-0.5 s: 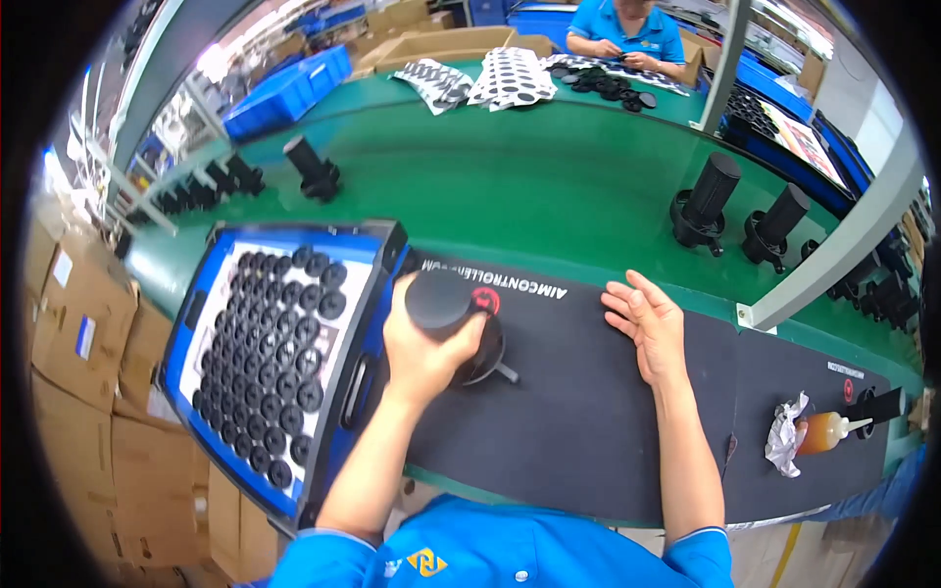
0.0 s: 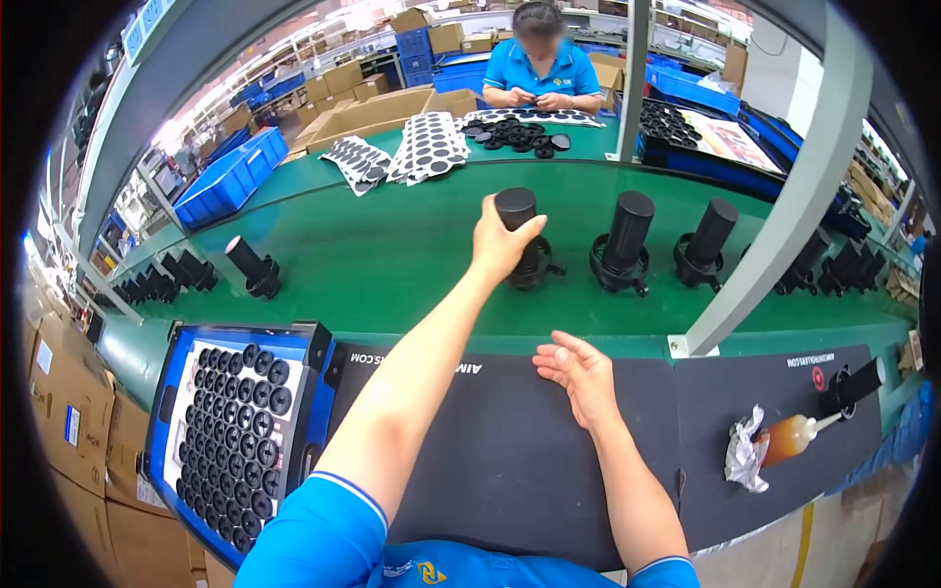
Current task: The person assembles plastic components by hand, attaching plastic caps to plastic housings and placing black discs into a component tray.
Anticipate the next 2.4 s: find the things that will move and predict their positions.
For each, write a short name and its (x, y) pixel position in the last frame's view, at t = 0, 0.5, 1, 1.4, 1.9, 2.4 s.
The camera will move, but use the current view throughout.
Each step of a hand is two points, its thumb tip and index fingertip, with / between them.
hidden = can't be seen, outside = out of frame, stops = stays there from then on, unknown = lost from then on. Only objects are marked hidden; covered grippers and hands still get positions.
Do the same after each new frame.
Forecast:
black cylindrical plastic housing: (522, 238) (546, 240) stops
black round plastic cap: (273, 482) (273, 482) (284, 528) (290, 487) (431, 377) (465, 365)
black cylindrical plastic housing: (254, 268) (254, 268) (254, 268) (254, 268) (254, 268) (280, 246)
left hand: (536, 221)/(504, 200) (251, 412)/(245, 389) (277, 543)/(271, 515) (291, 512)/(271, 474) (292, 317)/(273, 287) (274, 229)/(256, 237)
right hand: (559, 350)/(553, 335) (582, 341)/(575, 326) (588, 331)/(584, 314) (374, 470)/(368, 407) (430, 390)/(433, 350) (468, 369)/(467, 340)

